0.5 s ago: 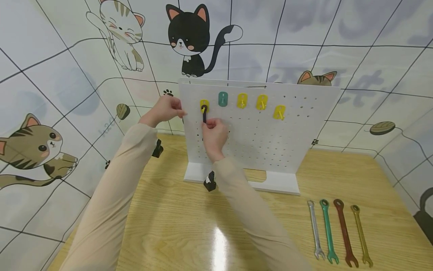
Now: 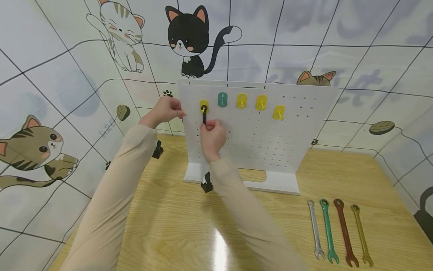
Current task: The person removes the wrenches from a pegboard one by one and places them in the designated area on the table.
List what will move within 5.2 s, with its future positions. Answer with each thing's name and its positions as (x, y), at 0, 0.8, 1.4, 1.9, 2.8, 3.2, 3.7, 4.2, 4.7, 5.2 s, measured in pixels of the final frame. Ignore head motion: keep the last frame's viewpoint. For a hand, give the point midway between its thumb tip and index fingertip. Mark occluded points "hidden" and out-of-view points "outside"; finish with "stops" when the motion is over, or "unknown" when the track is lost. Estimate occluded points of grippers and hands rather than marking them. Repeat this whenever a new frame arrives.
purple wrench: (204, 123) (202, 131) (201, 137) (201, 134) (209, 142) (217, 153) (228, 164) (240, 173) (253, 182) (268, 189)
right hand: (207, 123) (203, 131) (201, 137) (201, 133) (209, 141) (217, 153) (229, 164) (241, 173) (253, 180) (268, 187)

